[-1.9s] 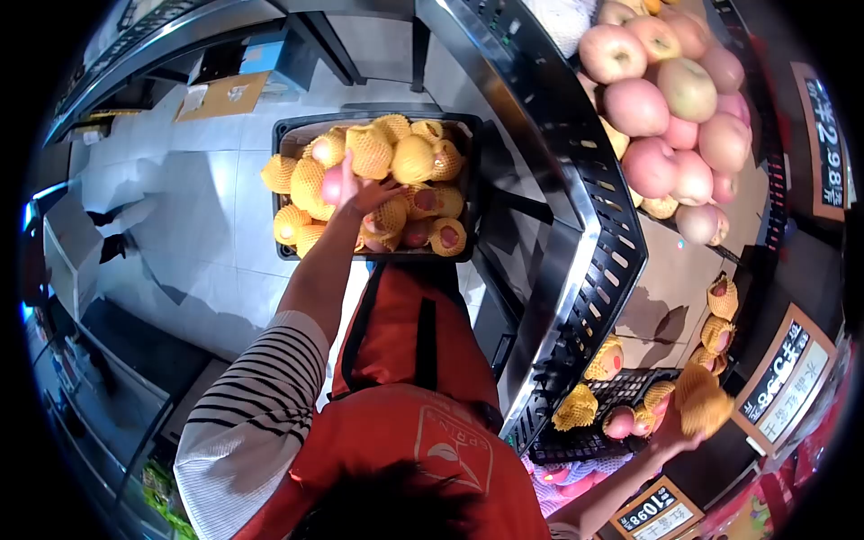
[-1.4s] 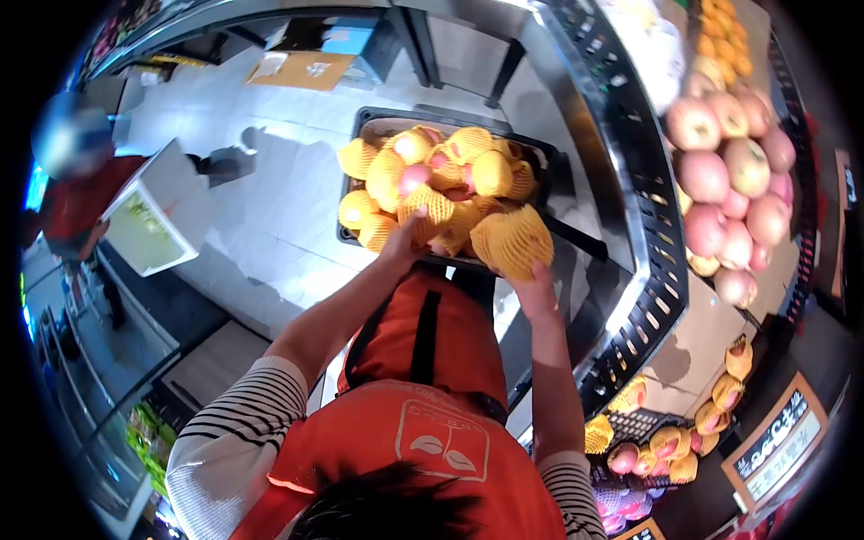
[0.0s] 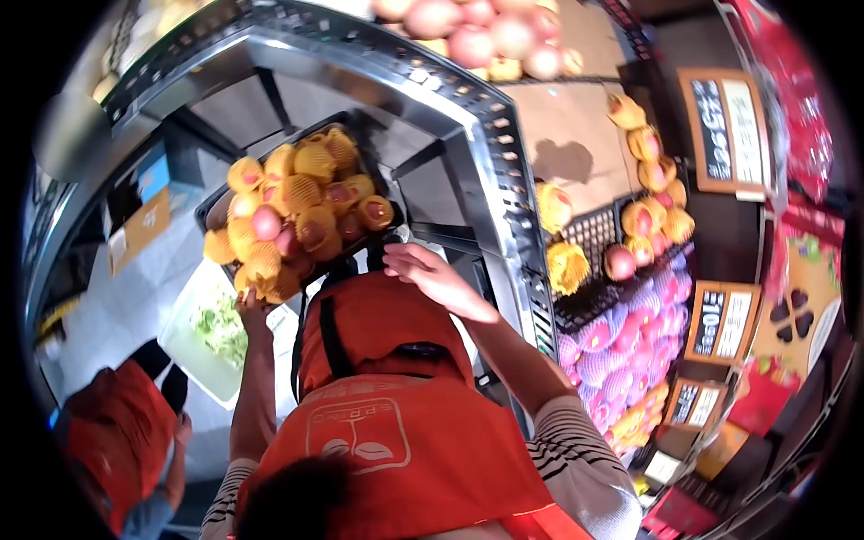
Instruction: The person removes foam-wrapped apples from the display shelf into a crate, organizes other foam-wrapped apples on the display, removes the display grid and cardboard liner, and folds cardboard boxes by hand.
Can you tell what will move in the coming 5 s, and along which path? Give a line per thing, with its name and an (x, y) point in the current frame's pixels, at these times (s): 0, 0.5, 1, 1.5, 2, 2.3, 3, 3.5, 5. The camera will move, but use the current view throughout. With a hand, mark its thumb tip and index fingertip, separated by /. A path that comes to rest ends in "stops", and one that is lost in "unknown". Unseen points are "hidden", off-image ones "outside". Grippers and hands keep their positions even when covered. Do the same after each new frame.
apple in yellow foam net: (551, 207) (551, 207) (557, 200) (330, 280) (220, 313) stops
apple in yellow foam net: (566, 266) (566, 266) (566, 266) (566, 266) (566, 266) (566, 266) (566, 266) (421, 237) hidden
left hand: (251, 286)/(247, 289) (331, 218)/(308, 200) (292, 323)/(272, 319) (346, 400)/(335, 407) (319, 395)/(312, 400) (309, 386)/(297, 389) (338, 254)/(323, 236) (421, 284)/(426, 259) (152, 216)/(154, 213)
right hand: (397, 267)/(388, 250) (573, 246)/(605, 196) (559, 230)/(573, 173) (325, 359)/(268, 342) (250, 354)/(214, 315) (344, 288)/(332, 237) (584, 272)/(600, 256) (461, 306)/(459, 272) (671, 247)/(665, 182)

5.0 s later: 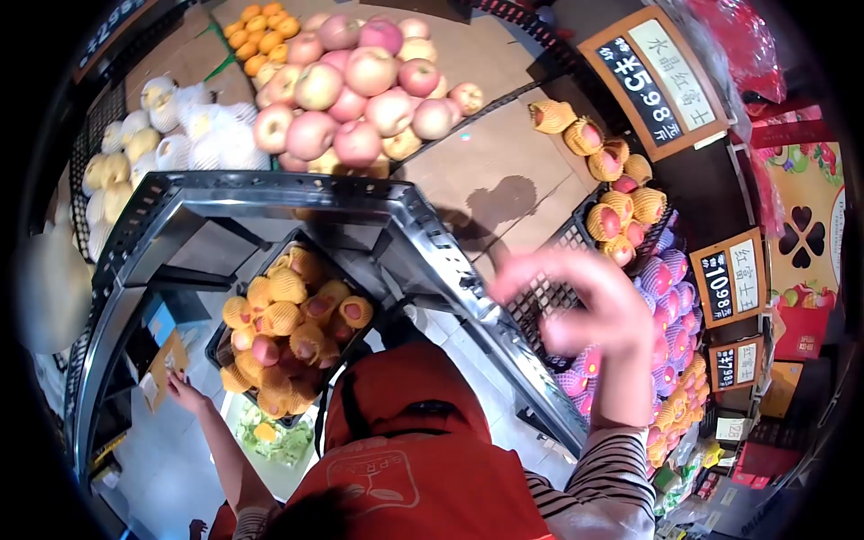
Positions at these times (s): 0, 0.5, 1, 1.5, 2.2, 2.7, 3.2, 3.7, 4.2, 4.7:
apple in yellow foam net: (551, 116) (542, 113) (516, 192) (368, 303) (285, 393) (282, 341) (273, 340) (264, 325) (278, 343) (278, 343)
apple in yellow foam net: (583, 135) (583, 135) (583, 135) (577, 131) (343, 300) (316, 280) (323, 273) stops
red apple in yellow foam net: (600, 272) (600, 272) (600, 272) (600, 272) (600, 272) (600, 272) (600, 272) (602, 272) (534, 327) (371, 333)
left hand: (170, 371)/(170, 367) (341, 259)/(331, 241) (509, 178)/(515, 181) (341, 275)/(391, 259) (281, 388)/(272, 394) (292, 348)/(259, 341) (299, 345)/(266, 332) (291, 323)/(258, 312) (520, 322)/(517, 282) (348, 325)/(362, 308)
right hand: (539, 338)/(506, 271) (541, 130)/(547, 92) (557, 184)/(528, 167) (570, 144)/(585, 123) (345, 320)/(335, 283) (316, 304)/(315, 262) (363, 367)/(344, 348) (584, 288)/(604, 253) (545, 332)/(540, 285) (633, 196)/(650, 181)

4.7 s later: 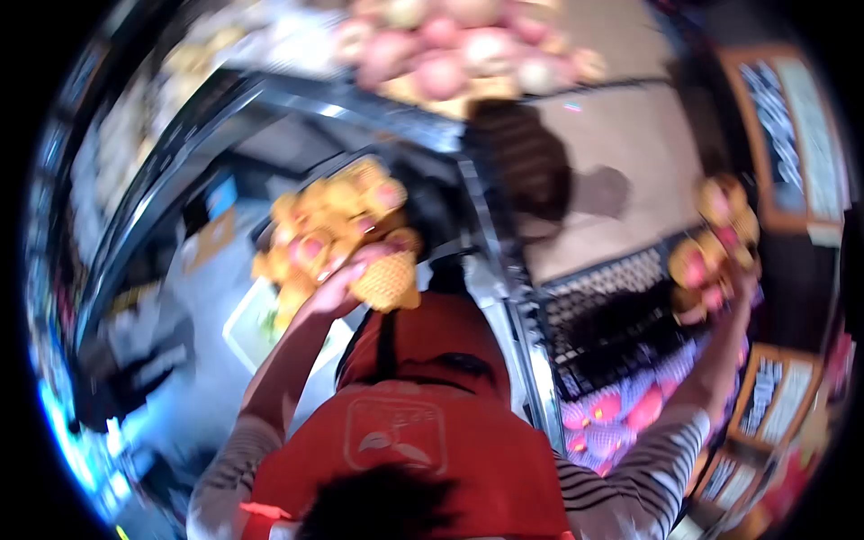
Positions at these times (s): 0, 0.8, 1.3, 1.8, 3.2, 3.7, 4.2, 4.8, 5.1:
red apple in yellow foam net: (385, 277) (250, 280) (259, 238) stops
apple in yellow foam net: (737, 259) (341, 263) (370, 260) (359, 251) hidden hidden hidden hidden hidden
apple in yellow foam net: (690, 263) hidden hidden hidden (541, 303) (372, 295) (270, 268) (287, 233) hidden
apple in yellow foam net: hidden hidden hidden hidden (738, 270) (722, 249) (338, 231) (343, 221) hidden
left hand: (362, 261)/(390, 247) (239, 278)/(243, 285) (269, 237)/(246, 233) (274, 232)/(263, 225) (595, 300)/(611, 292) (295, 280)/(361, 263) (247, 261)/(252, 258) (292, 233)/(269, 218) (287, 244)/(260, 224)
right hand: (730, 252)/(752, 244) (340, 283)/(337, 232) (369, 273)/(355, 238) (349, 286)/(361, 238) (680, 272)/(694, 245) (713, 244)/(737, 246) (352, 244)/(361, 206) (349, 247)/(359, 206) (351, 285)/(343, 258)

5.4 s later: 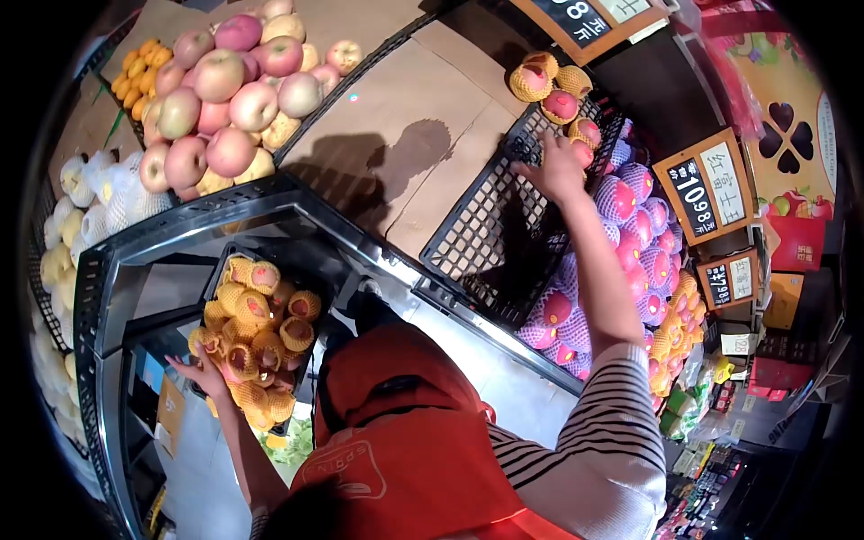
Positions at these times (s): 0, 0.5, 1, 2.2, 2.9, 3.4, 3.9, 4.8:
apple in yellow foam net: (556, 162) (525, 186) (329, 330) (229, 392) stops
apple in yellow foam net: (581, 154) (581, 154) (575, 148) (208, 354) (214, 347) stops
left hand: (198, 343)/(170, 354) (416, 244)/(404, 201) (271, 320)/(332, 284) (224, 390)/(219, 395) (187, 361)/(179, 359) (209, 383)/(182, 372) (208, 378)/(181, 372) (217, 313)/(213, 294)
right hand: (516, 169)/(535, 133) (533, 197)/(542, 167) (567, 157)/(582, 126) (217, 367)/(198, 347) (226, 366)/(208, 328) (265, 359)/(261, 319) (275, 357)/(271, 320) (542, 136)/(562, 98)

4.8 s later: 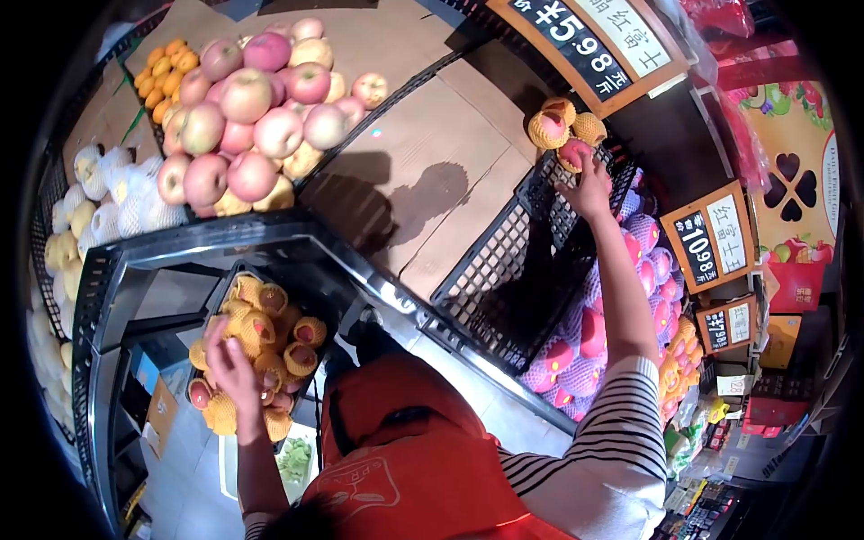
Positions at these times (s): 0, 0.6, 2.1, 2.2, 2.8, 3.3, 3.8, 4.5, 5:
apple in yellow foam net: (574, 155) (549, 198) (294, 415) (296, 407) (295, 398) (295, 398) (292, 407) hidden hidden
apple in yellow foam net: (597, 183) (597, 183) (286, 369) (289, 364) (287, 336) stops
apple in yellow foam net: (547, 130) (547, 130) (547, 130) (547, 130) (547, 130) (547, 130) (547, 130) (546, 124) (491, 186)
left hand: (231, 339)/(228, 320) (490, 213)/(488, 207) (277, 420)/(281, 412) (273, 415)/(284, 407) (270, 403)/(283, 399) (272, 400)/(288, 398) (273, 416)/(293, 409) (275, 248)/(317, 239) (468, 165)/(483, 173)
right hand: (557, 187)/(579, 151) (570, 183)/(562, 167) (283, 375)/(296, 349) (288, 368)/(303, 342) (286, 348)/(286, 312) (283, 354)/(279, 312) (296, 363)/(301, 328) (532, 127)/(568, 112) (508, 175)/(504, 125)

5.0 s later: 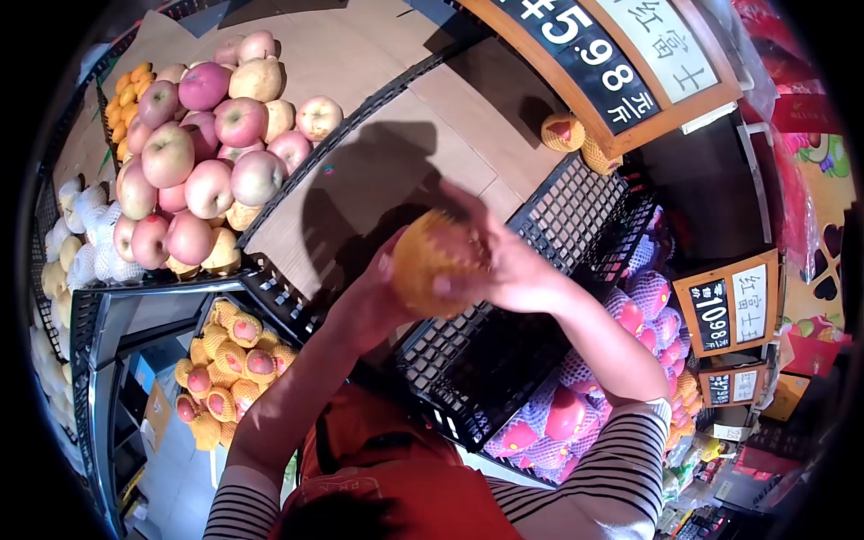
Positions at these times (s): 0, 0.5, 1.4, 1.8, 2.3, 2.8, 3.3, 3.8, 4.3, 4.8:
apple in yellow foam net: (439, 263) (285, 383) (202, 484) (237, 497) (245, 437) (247, 428) (247, 433) hidden hidden hidden
apple in yellow foam net: (562, 132) (558, 130) (229, 384) (247, 426) (239, 406) (234, 390) stops
apple in yellow foam net: (599, 157) (599, 157) (599, 157) (599, 157) (599, 157) (599, 157) (599, 157) (596, 151) (594, 143) (513, 252)
left hand: (384, 264)/(426, 250) (215, 396)/(299, 333) (180, 490)/(191, 461) (214, 510)/(228, 485) (227, 444)/(241, 430) (225, 438)/(248, 418) (234, 445)/(256, 434) (179, 364)/(205, 351) (205, 363)/(222, 353) (210, 393)/(237, 380)
right hand: (448, 268)/(455, 184) (553, 141)/(557, 109) (213, 384)/(220, 353) (243, 435)/(235, 412) (244, 417)/(223, 397) (232, 403)/(227, 373) (221, 414)/(219, 389) (575, 165)/(602, 158) (582, 146)/(603, 134) (496, 279)/(496, 251)

